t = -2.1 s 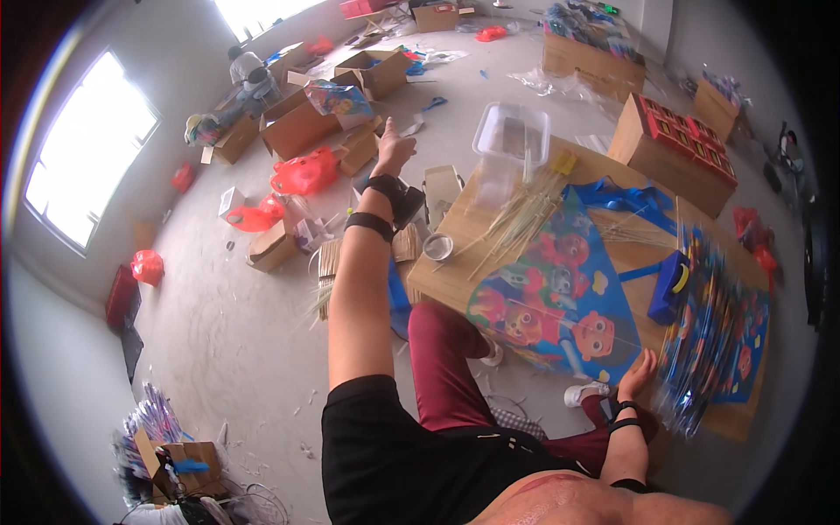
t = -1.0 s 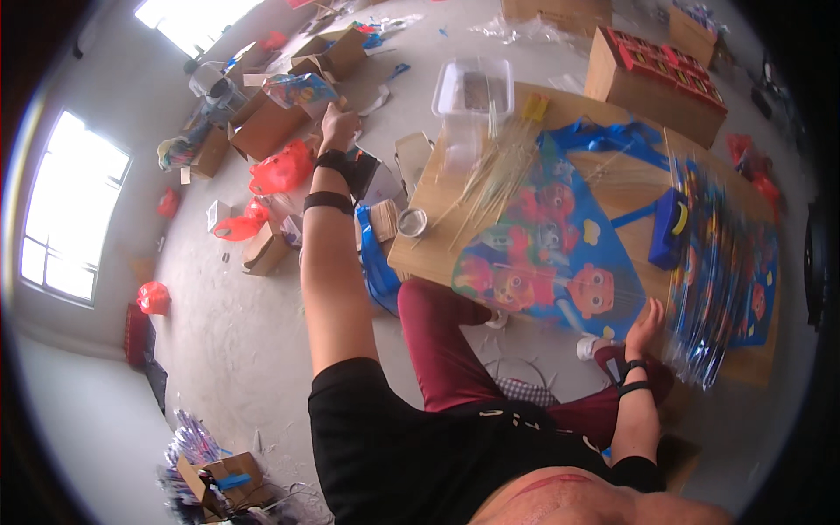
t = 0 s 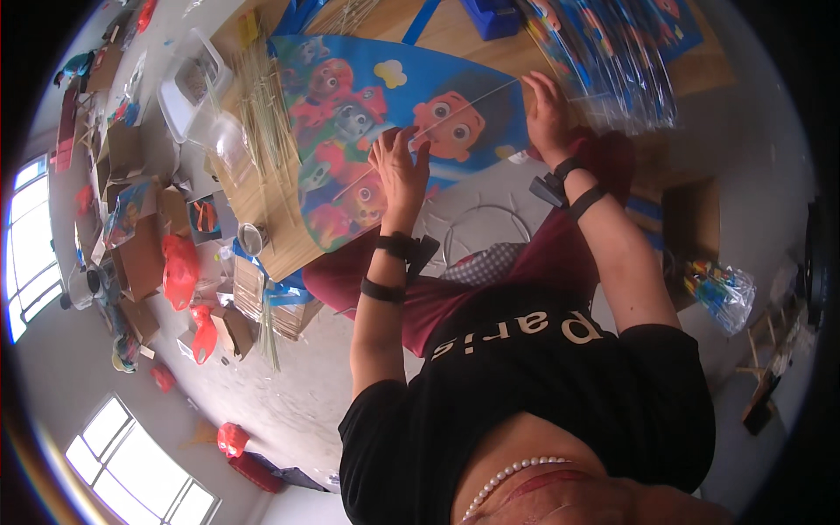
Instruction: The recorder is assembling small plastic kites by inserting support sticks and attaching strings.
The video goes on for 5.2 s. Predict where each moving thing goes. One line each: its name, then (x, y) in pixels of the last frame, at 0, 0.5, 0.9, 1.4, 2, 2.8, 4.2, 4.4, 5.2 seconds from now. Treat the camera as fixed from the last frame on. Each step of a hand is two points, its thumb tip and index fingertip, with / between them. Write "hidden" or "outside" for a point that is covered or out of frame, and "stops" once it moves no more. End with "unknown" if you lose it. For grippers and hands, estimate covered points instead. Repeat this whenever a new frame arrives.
left hand: (426, 147)/(415, 128) (431, 136)/(427, 122) (432, 136)/(429, 124) (389, 130)/(389, 117) (428, 136)/(424, 122) (399, 134)/(376, 117) (413, 131)/(408, 115) (428, 125)/(422, 111) (429, 131)/(424, 124)

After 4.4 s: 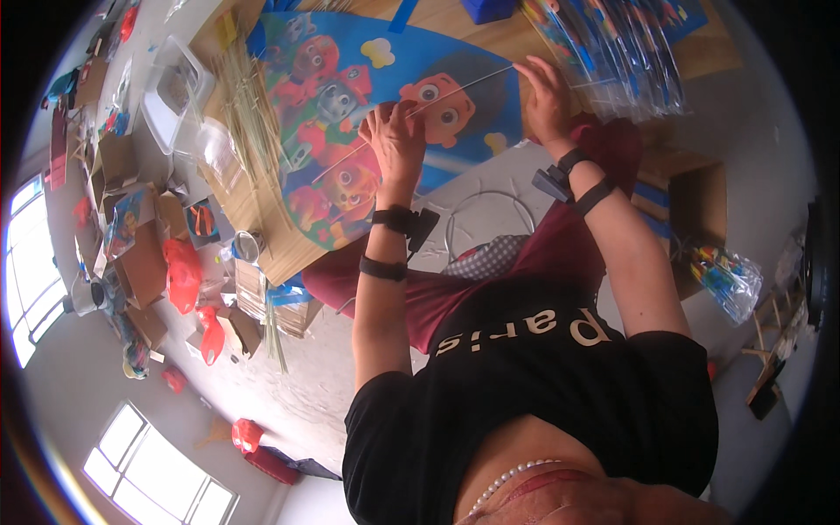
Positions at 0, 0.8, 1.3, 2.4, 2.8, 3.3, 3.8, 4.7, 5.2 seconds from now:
left hand: (421, 117)/(414, 104) (423, 123)/(417, 116) (420, 129)/(412, 120) (417, 129)/(410, 121) (415, 132)/(408, 123) (413, 135)/(404, 124) (406, 137)/(398, 126) (373, 188)/(338, 180) (427, 183)/(410, 159)

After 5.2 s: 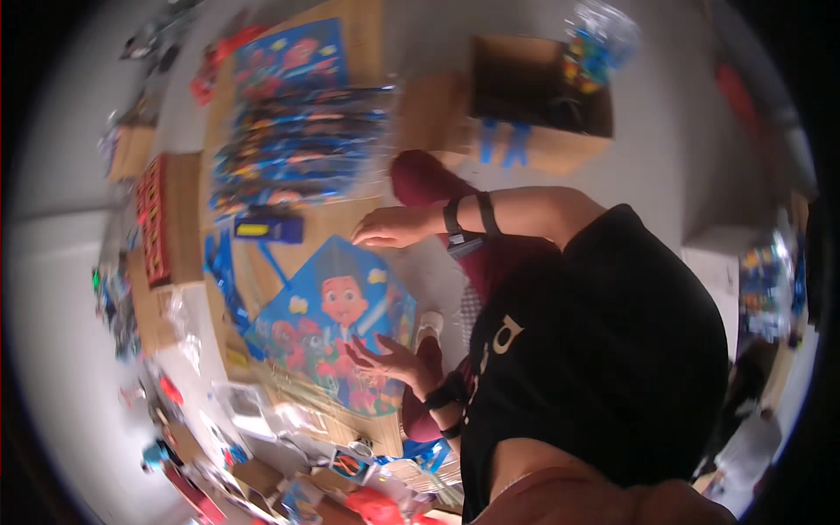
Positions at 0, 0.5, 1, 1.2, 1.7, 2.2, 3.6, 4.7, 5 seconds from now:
open cardboard box with blue tape: (541, 102) (541, 102) (541, 102) (541, 102) (545, 103) (555, 102) (548, 103) (527, 113) (527, 113)
left hand: (379, 333)/(357, 334) (389, 313)/(368, 308) (394, 300)/(377, 291) (396, 302)/(379, 293) (398, 304)/(382, 296) (406, 305)/(388, 297) (409, 308)/(392, 300) (411, 325)/(393, 318) (411, 328)/(393, 322)
right hand: (374, 243)/(360, 240) (629, 143)/(623, 136) (614, 136)/(611, 133) (613, 146)/(611, 144) (585, 136)/(584, 139) (587, 141)/(586, 144) (580, 139)/(583, 144) (506, 163)/(506, 155) (528, 160)/(529, 146)

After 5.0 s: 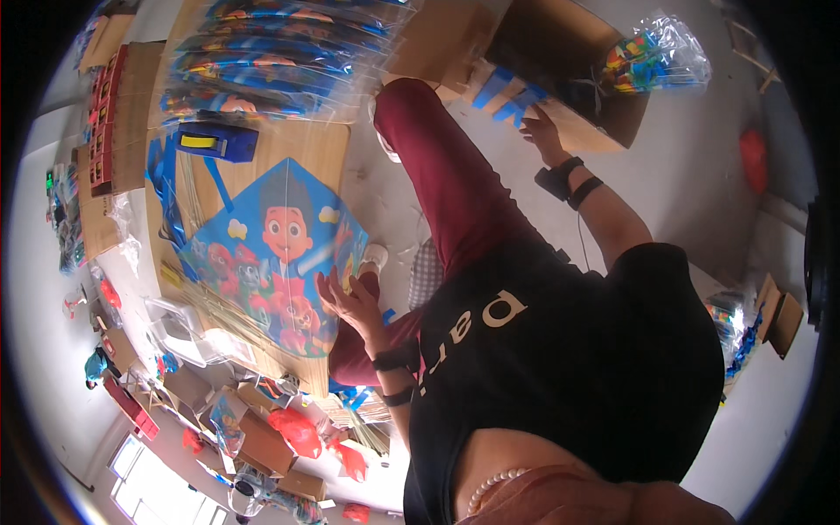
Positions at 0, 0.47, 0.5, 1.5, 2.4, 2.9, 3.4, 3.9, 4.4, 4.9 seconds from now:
left hand: (351, 278)/(333, 268) (354, 276)/(335, 267) (353, 278)/(334, 269) (265, 177)/(264, 171) (251, 144)/(256, 136) (242, 148)/(248, 143) (237, 148)/(245, 144) (210, 142)/(191, 132) (216, 130)/(185, 129) (216, 163)/(201, 173)
right hand: (524, 120)/(529, 105) (515, 123)/(512, 122) (515, 126)/(512, 128) (233, 124)/(241, 120) (287, 140)/(298, 141) (493, 223)/(496, 224) (490, 225)/(490, 225) (487, 230)/(489, 232) (478, 210)/(480, 211) (477, 204)/(480, 207)

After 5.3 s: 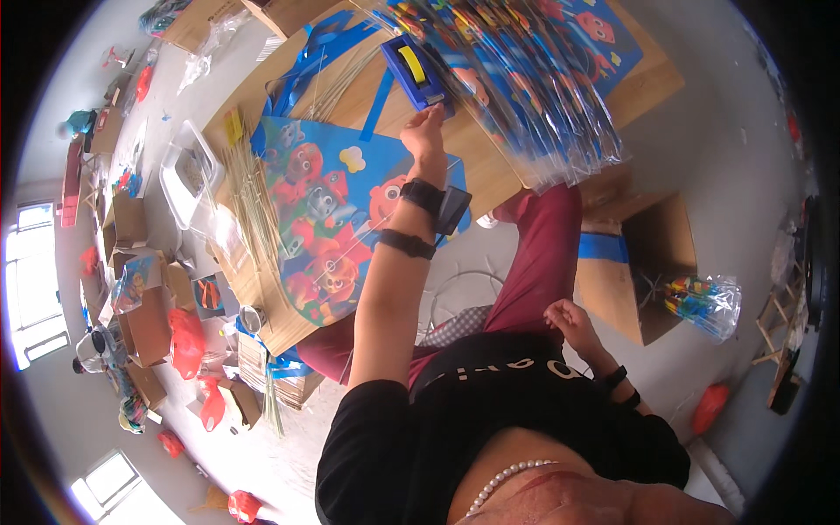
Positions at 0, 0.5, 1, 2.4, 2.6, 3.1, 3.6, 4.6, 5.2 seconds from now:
left hand: (438, 104)/(440, 108) (391, 122)/(393, 122) (279, 310)/(276, 304) (288, 318)/(287, 315) (291, 314)/(292, 309) (301, 300)/(300, 297) (307, 292)/(304, 290) (310, 289)/(300, 290) (315, 288)/(306, 290)
right hand: (551, 311)/(548, 314) (565, 302)/(563, 300) (514, 259)/(512, 251) (490, 191)/(488, 188) (489, 178)/(489, 178) (479, 160)/(481, 161) (475, 153)/(477, 138) (477, 149)/(480, 148) (481, 147)/(485, 135)

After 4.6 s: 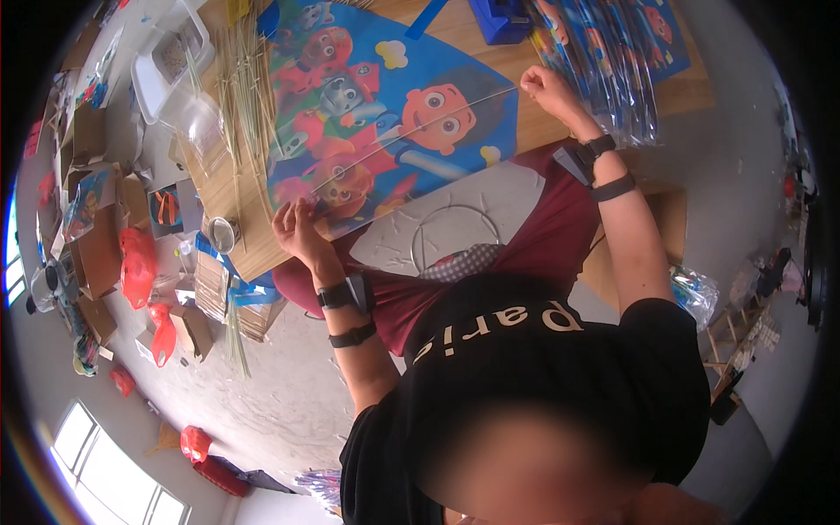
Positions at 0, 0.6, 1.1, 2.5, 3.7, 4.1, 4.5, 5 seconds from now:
left hand: (299, 202)/(286, 203) (306, 201)/(294, 202) (305, 199)/(296, 202) (306, 196)/(296, 199) (304, 193)/(294, 198) (298, 197)/(290, 198) (344, 197)/(316, 178) (352, 200)/(320, 178)

